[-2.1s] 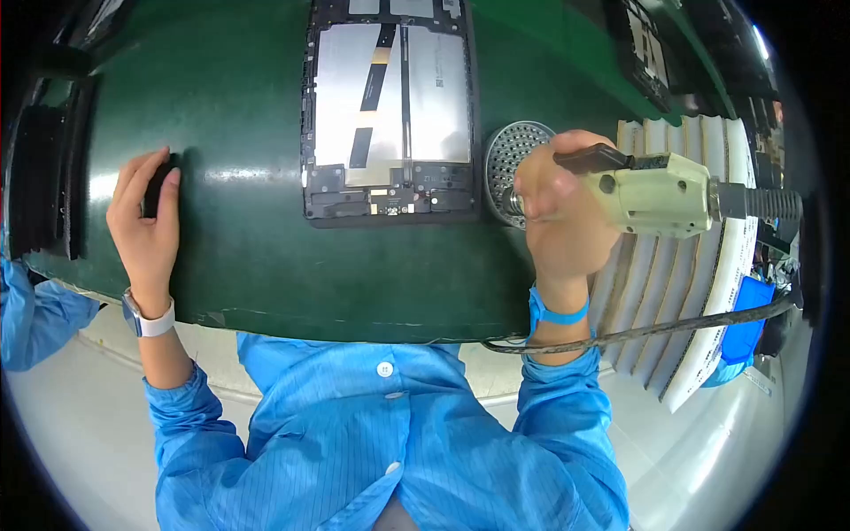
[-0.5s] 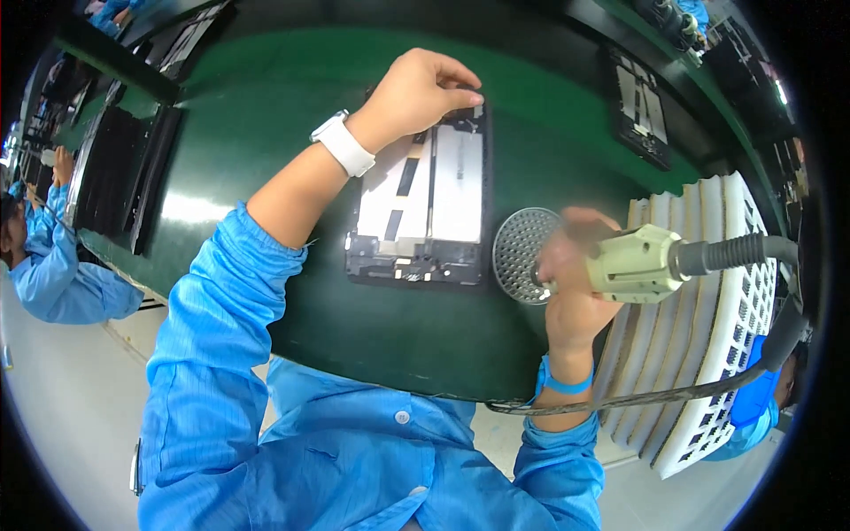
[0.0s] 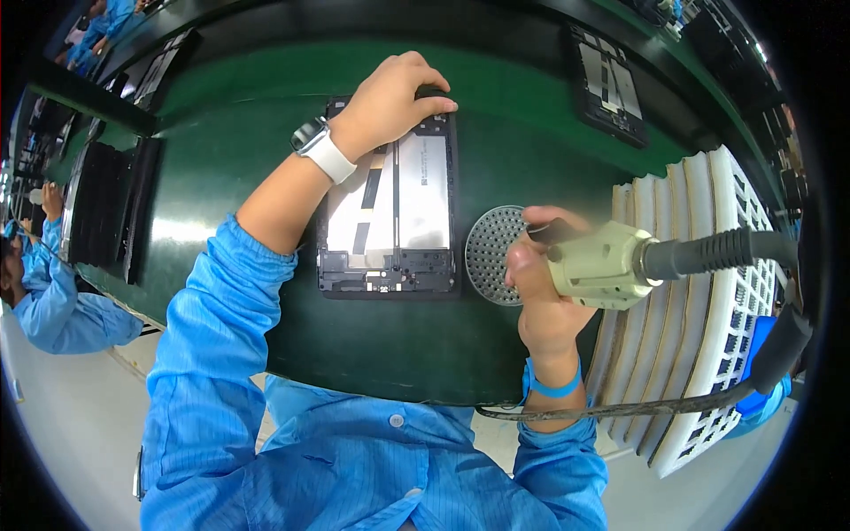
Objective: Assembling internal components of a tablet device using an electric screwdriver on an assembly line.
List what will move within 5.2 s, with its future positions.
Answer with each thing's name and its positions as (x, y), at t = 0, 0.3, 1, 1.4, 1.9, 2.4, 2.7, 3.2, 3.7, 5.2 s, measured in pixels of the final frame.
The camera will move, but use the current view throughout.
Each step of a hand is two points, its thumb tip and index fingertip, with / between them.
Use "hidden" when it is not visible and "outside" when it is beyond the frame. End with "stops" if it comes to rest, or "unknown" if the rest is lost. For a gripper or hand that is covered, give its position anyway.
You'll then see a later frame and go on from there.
pale green electric screwdriver: (600, 265) (601, 254) (581, 207) (558, 189) (579, 193) (619, 209) (629, 239) (613, 255) (607, 258) (599, 221)
open tablet with black frame and silver panel: (390, 196) (391, 201) (366, 323) (371, 325) (364, 354) (363, 354) (354, 354) (356, 354) (354, 357) (358, 327)
left hand: (450, 101)/(442, 87) (454, 92)/(437, 96) (429, 225)/(431, 223) (433, 225)/(431, 222) (445, 251)/(453, 234) (456, 240)/(451, 231) (466, 257)/(468, 248) (474, 271)/(477, 247) (477, 274)/(474, 254) (424, 220)/(423, 209)
right hand: (503, 251)/(526, 217) (513, 239)/(536, 207) (489, 189)/(489, 152) (475, 180)/(474, 153) (512, 182)/(503, 142) (540, 183)/(538, 144) (555, 216)/(548, 185) (533, 228)/(529, 214) (530, 231)/(537, 212) (526, 201)/(520, 146)

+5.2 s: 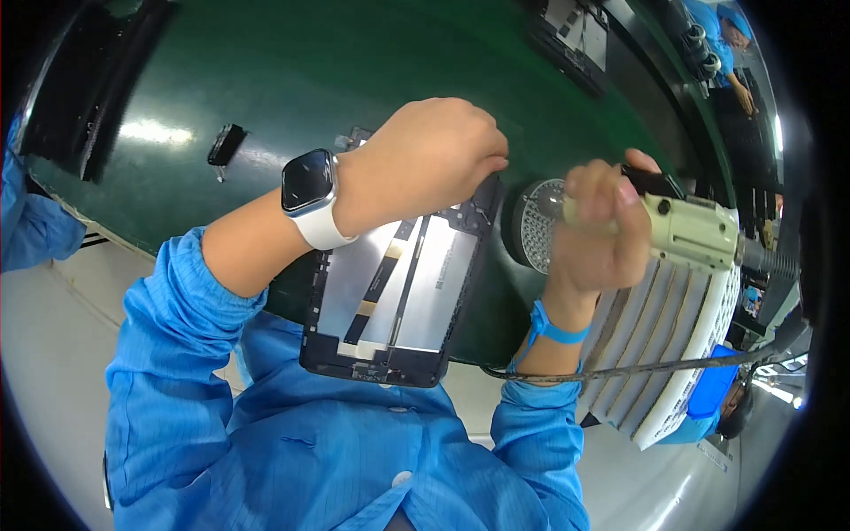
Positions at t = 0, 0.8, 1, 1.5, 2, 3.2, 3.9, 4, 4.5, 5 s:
pale green electric screwdriver: (677, 231) (650, 186) (646, 183) (690, 228) (683, 208) (681, 205) (700, 229) (702, 248) (643, 213) (636, 216)
left hand: (488, 165)/(486, 153) (484, 167)/(481, 161) (482, 168)/(480, 164) (486, 175)/(477, 167) (489, 176)/(479, 163) (488, 175)/(480, 165) (489, 174)/(481, 163) (488, 174)/(483, 164) (486, 175)/(481, 171) (475, 179)/(483, 171)
right hand: (629, 191)/(630, 143) (586, 152)/(582, 120) (573, 149)/(575, 123) (654, 187)/(650, 157) (645, 175)/(647, 159) (639, 172)/(641, 158) (659, 187)/(662, 159) (661, 207)/(659, 158) (574, 186)/(572, 134) (540, 188)/(550, 143)

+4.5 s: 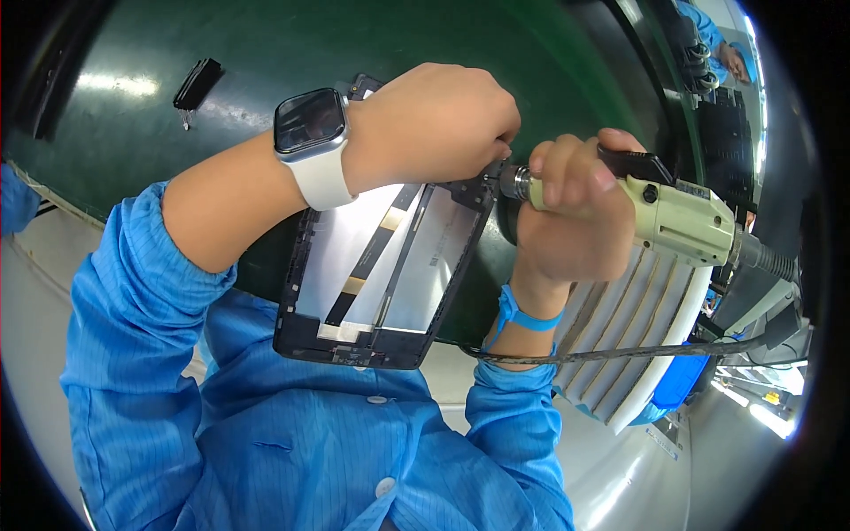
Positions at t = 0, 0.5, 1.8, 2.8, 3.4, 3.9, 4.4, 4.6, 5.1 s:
pale green electric screwdriver: (667, 218) (660, 220) (659, 250) (694, 236) (674, 199) (673, 238) (651, 257) (653, 248) (649, 259)
open tablet with black frame and silver panel: (385, 244) (384, 244) (398, 229) (389, 230) (389, 232) (404, 220) (441, 19) outside outside
left hand: (491, 147)/(484, 142) (478, 150)/(487, 142) (376, 366)/(428, 298) (452, 193)/(487, 151) (455, 194)/(486, 145) (430, 375)/(463, 338) (416, 110)/(469, 87) (474, 5)/(510, 1) (640, 354)/(645, 300)
right hand: (604, 177)/(606, 125) (569, 173)/(586, 129) (619, 206)/(638, 189) (666, 203)/(655, 144) (619, 150)/(612, 111) (618, 185)/(625, 166) (611, 210)/(621, 195) (616, 204)/(623, 190) (614, 212)/(620, 200)

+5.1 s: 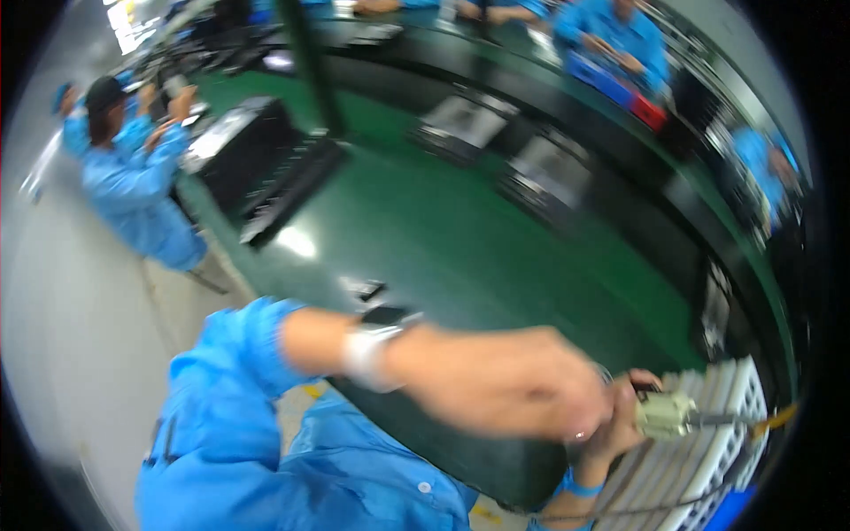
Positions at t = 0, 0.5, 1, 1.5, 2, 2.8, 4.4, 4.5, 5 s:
pale green electric screwdriver: (661, 414) (666, 404) (667, 397) (669, 395) (673, 398) (673, 403) (677, 399) (679, 404) (675, 413)
open tablet with black frame and silver panel: (464, 125) (464, 125) (444, 110) (477, 110) (523, 284) (501, 364) stops
left hand: (568, 443)/(595, 423) (470, 521)/(598, 443) (422, 122)/(413, 122) (453, 106)/(449, 117) (469, 314)/(478, 316) (379, 306)/(377, 266) (437, 263)/(432, 251) (505, 279)/(502, 262) (566, 284)/(571, 276)
right hand: (624, 385)/(636, 376) (630, 374)/(641, 363) (631, 371)/(642, 358) (636, 370)/(644, 355) (636, 376)/(647, 380) (642, 374)/(652, 358) (648, 377)/(656, 359) (645, 379)/(652, 361) (643, 386)/(658, 367)

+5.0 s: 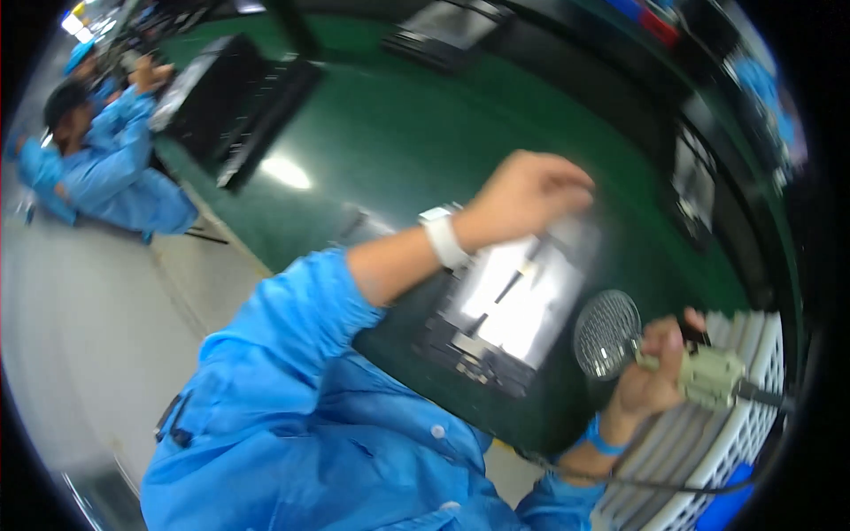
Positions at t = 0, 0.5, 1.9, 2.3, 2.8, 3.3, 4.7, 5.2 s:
pale green electric screwdriver: (704, 376) (704, 375) (697, 379) (740, 360) (699, 280) (690, 265) (718, 351) (715, 336)
open tablet with black frame and silver panel: (513, 295) (516, 290) (483, 327) (483, 329) (486, 331) (487, 327) (481, 339) (484, 336)
small black speaker module: hidden (598, 224) (564, 261) hidden hidden hidden hidden hidden
left hand: (588, 202)/(592, 193) (605, 237)/(603, 222) (568, 269)/(570, 256) stops
right hand: (673, 336)/(690, 315) (664, 327)/(688, 310) (666, 347)/(676, 326) (704, 319)/(713, 277) (645, 246)/(651, 225) (627, 239)/(636, 223) (680, 320)/(695, 304) (685, 307)/(691, 290)

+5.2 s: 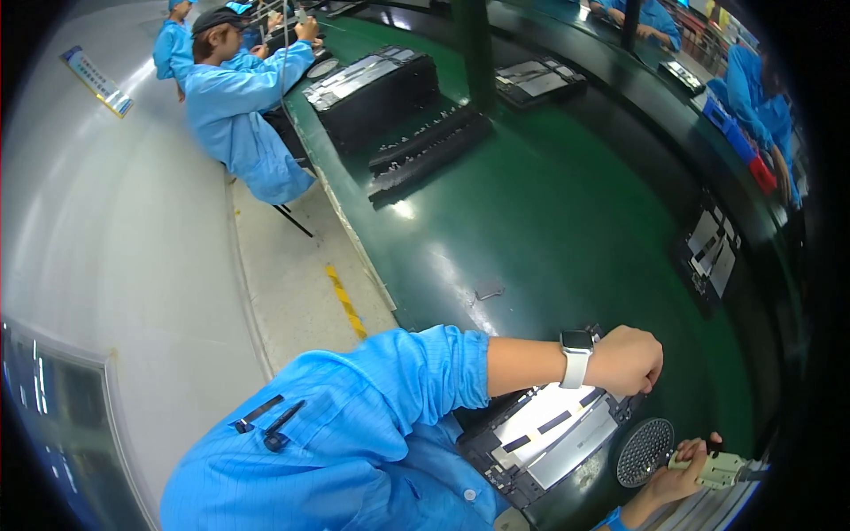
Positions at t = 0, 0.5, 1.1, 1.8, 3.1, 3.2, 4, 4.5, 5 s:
pale green electric screwdriver: (717, 470) (726, 477) (716, 425) (711, 421) (709, 476) (707, 469) (701, 474) (704, 472) (718, 493)
open tablet with black frame and silver panel: (551, 425) (546, 424) (555, 419) (551, 419) (629, 160) (615, 135) (610, 125) stops
open tablet with black frame and silver panel: (711, 250) (711, 250) (711, 250) (711, 250) (711, 250) (711, 250) (677, 194) (622, 361) (584, 371)
left hand: (640, 387)/(641, 384) (640, 385)/(641, 380) (641, 383)/(639, 379) (620, 401)/(640, 379) (572, 136)/(570, 122) (568, 111)/(566, 101) (657, 203)/(631, 158) (585, 372)/(599, 314) (488, 294)/(498, 282)
right hand: (704, 442)/(714, 429) (713, 448)/(727, 429) (687, 394)/(698, 372) (677, 389)/(694, 371) (689, 448)/(711, 433) (686, 441)/(709, 426) (685, 442)/(703, 431) (686, 441)/(708, 428) (712, 452)/(744, 440)

